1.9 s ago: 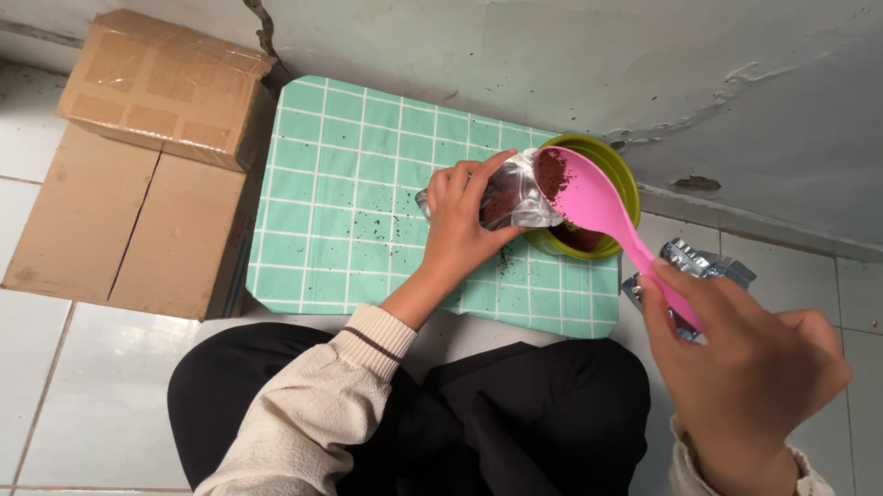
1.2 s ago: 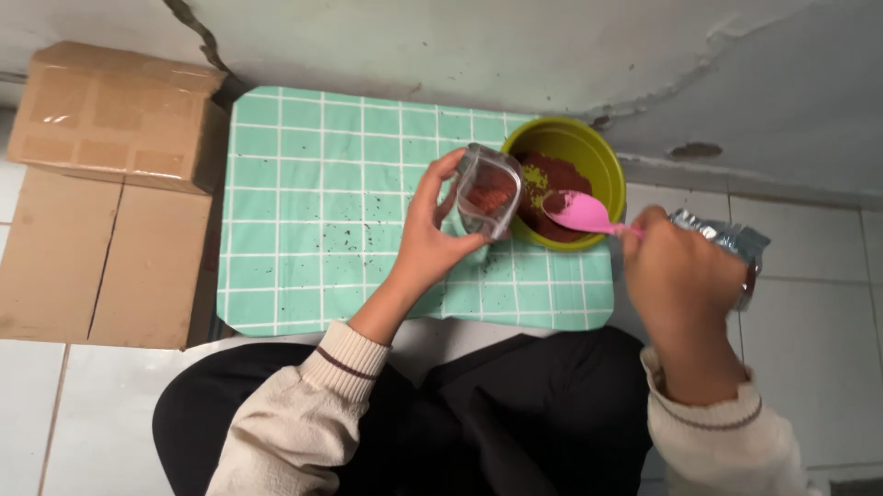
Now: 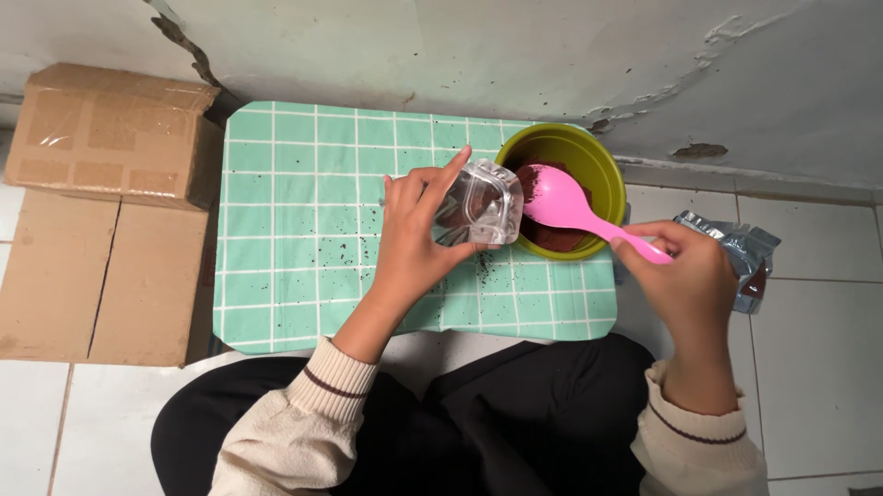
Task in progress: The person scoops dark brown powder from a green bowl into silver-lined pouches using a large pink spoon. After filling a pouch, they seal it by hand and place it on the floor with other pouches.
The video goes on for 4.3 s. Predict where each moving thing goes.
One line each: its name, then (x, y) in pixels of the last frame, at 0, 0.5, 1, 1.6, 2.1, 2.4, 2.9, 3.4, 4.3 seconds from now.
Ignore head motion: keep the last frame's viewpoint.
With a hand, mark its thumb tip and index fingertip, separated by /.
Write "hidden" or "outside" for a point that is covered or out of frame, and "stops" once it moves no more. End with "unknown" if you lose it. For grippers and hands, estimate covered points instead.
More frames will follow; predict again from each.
large pink spoon: (579, 212) (607, 217) (542, 200) (602, 200) (603, 197) (566, 208) (596, 212) (629, 225) (583, 199)
silver-lined zip pouch: (472, 207) (466, 215) (460, 199) (467, 198) (451, 196) (473, 205) (481, 212) stops
left hand: (497, 244)/(465, 154) (494, 247)/(476, 165) (499, 225)/(454, 150) (499, 226)/(457, 150) (451, 219)/(440, 142) (479, 231)/(466, 145) (492, 243)/(484, 159) (494, 248)/(500, 162) (530, 261)/(476, 148)
right hand: (618, 243)/(626, 234) (665, 253)/(674, 238) (751, 286)/(727, 304) (686, 244)/(687, 242) (636, 227)/(657, 214) (603, 239)/(607, 226) (636, 241)/(643, 234) (689, 273)/(706, 257) (621, 235)/(626, 226)

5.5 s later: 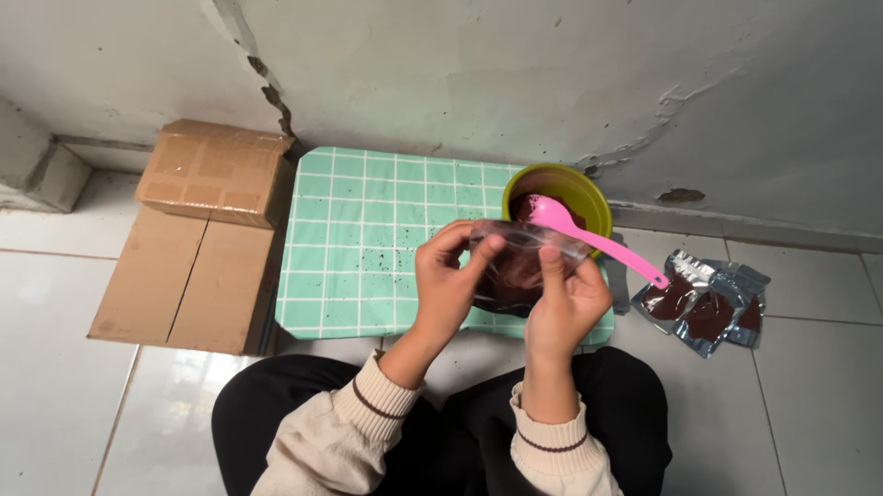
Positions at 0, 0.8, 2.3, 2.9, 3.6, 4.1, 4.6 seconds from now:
silver-lined zip pouch: (516, 267) (515, 281) (750, 402) (690, 308) (656, 325) stops
silver-lined zip pouch: (618, 287) (618, 287) (618, 287) (618, 287) (600, 268) (597, 266) (610, 260)
left hand: (509, 241)/(498, 236) (520, 252)/(503, 245) (777, 363)/(776, 356) (683, 313)/(677, 282) (590, 275)/(579, 253) (586, 274)/(575, 250) (599, 272)/(593, 246)
right hand: (546, 244)/(551, 237) (519, 247)/(529, 247) (778, 399)/(759, 390) (714, 299)/(711, 304) (611, 279)/(618, 274) (597, 276)/(611, 271) (613, 277)/(619, 275)

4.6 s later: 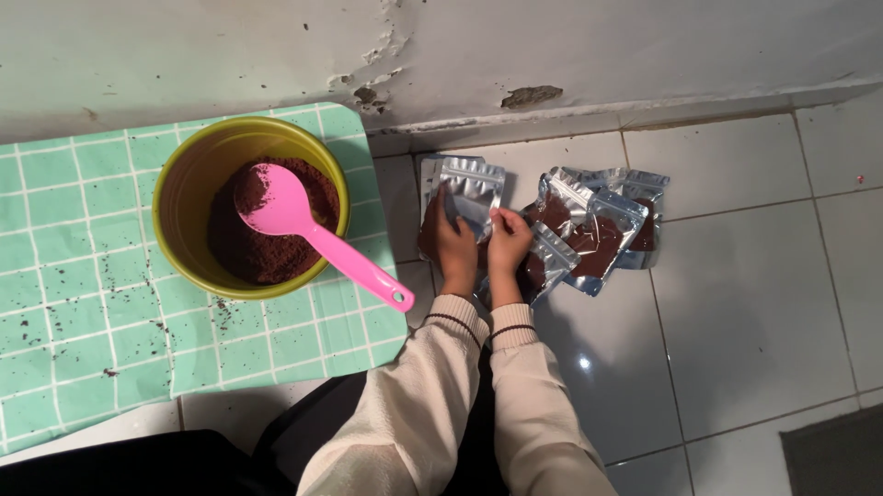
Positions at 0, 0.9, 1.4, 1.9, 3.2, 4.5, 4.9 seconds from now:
silver-lined zip pouch: (466, 201) outside outside outside outside outside outside
left hand: (456, 219)/(440, 188) outside outside outside outside outside outside
right hand: (491, 211)/(498, 207) (93, 411)/(112, 355) (43, 319)/(50, 299) outside outside/(21, 429) (85, 372)/outside (52, 334)/outside

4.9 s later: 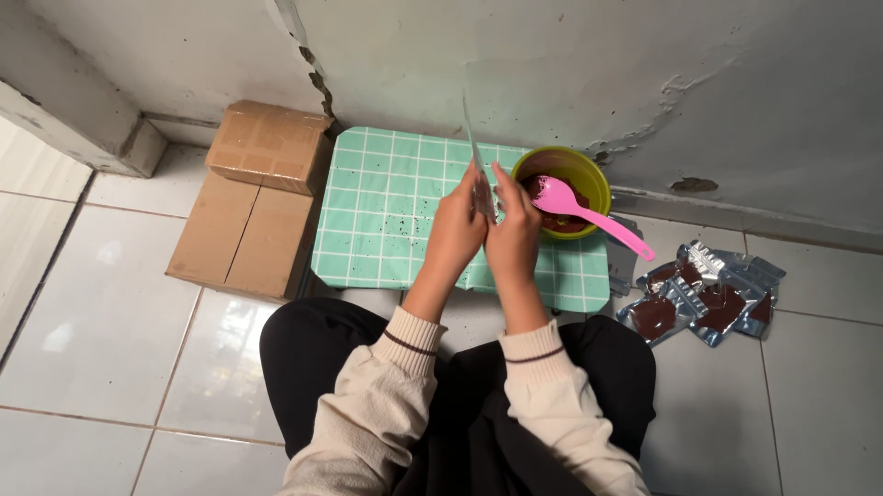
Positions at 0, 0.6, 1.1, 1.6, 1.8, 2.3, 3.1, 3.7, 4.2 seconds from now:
large pink spoon: (579, 211) (579, 211) (579, 211) (579, 211) (579, 211) (579, 211) (579, 211) (578, 208) (598, 211)
silver-lined zip pouch: (479, 172) (469, 166) (494, 177) (493, 189) (468, 186) (447, 178) (463, 226) (449, 207) (461, 217)
left hand: (480, 202)/(477, 152) (461, 213)/(478, 152) (503, 278)/(534, 178) (517, 202)/(537, 175) (485, 194)/(508, 161) (471, 204)/(496, 163) (491, 268)/(515, 231) (469, 226)/(489, 180) (476, 231)/(500, 189)
right hand: (491, 200)/(497, 163) (490, 189)/(498, 168) (528, 212)/(531, 191) (536, 193)/(532, 193) (509, 214)/(544, 202) (495, 226)/(501, 195) (495, 277)/(476, 259) (610, 234)/(619, 212) (620, 227)/(629, 222)

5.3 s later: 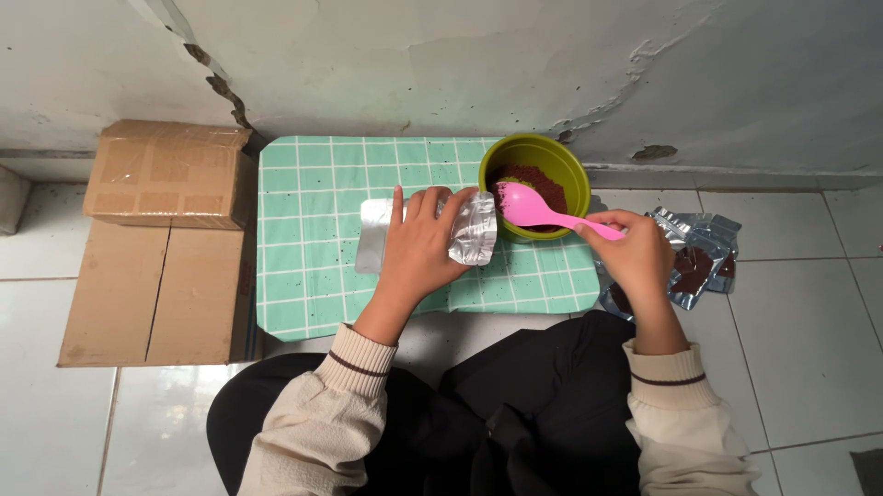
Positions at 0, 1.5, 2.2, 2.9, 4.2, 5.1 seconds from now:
large pink spoon: (546, 215) (555, 231) (498, 198) (568, 214) (545, 201) (556, 207)
silver-lined zip pouch: (428, 231) (423, 237) (437, 223) (435, 208) (441, 219) (421, 219)
left hand: (472, 259)/(471, 189) (479, 240)/(474, 191) (489, 236)/(454, 170) (466, 214)/(435, 160) (467, 235)/(458, 166) (439, 238)/(454, 176)
right hand: (581, 231)/(589, 224) (602, 236)/(607, 224) (521, 190)/(549, 194) (603, 201)/(625, 213) (577, 231)/(591, 221) (605, 228)/(613, 218)

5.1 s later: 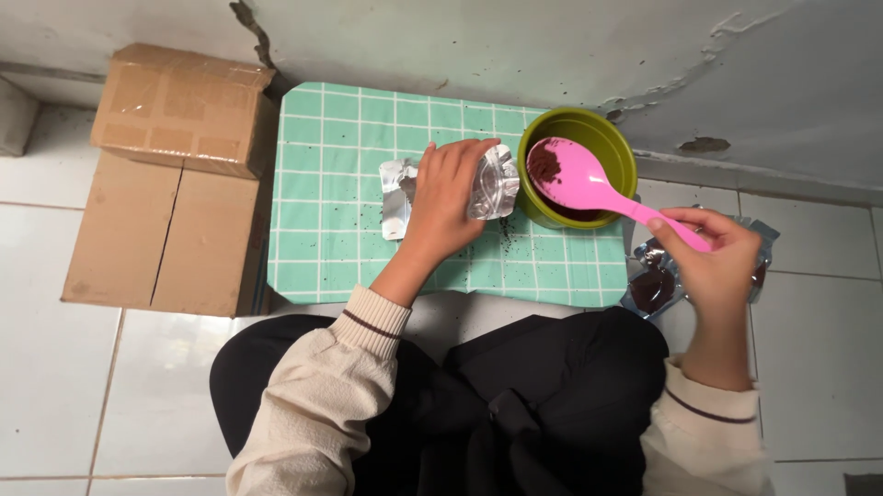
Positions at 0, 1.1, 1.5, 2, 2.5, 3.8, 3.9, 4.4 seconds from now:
large pink spoon: (600, 193) (600, 169) (613, 148) (603, 165) (626, 173) (612, 178) (614, 175) (622, 175)
silver-lined zip pouch: (453, 189) (461, 184) (459, 175) (457, 175) (460, 172) (465, 178) (465, 179) (469, 184)
left hand: (468, 212)/(496, 145) (512, 193)/(484, 126) (493, 185)/(475, 120) (496, 184)/(474, 118) (490, 182)/(473, 115) (494, 194)/(487, 126) (494, 195)/(488, 126) (506, 197)/(498, 132)
right hand: (651, 222)/(662, 212) (652, 188)/(674, 170) (653, 148)/(660, 162) (654, 161)/(653, 176) (669, 148)/(674, 158) (659, 182)/(666, 178) (663, 180)/(670, 178) (678, 185)/(681, 182)

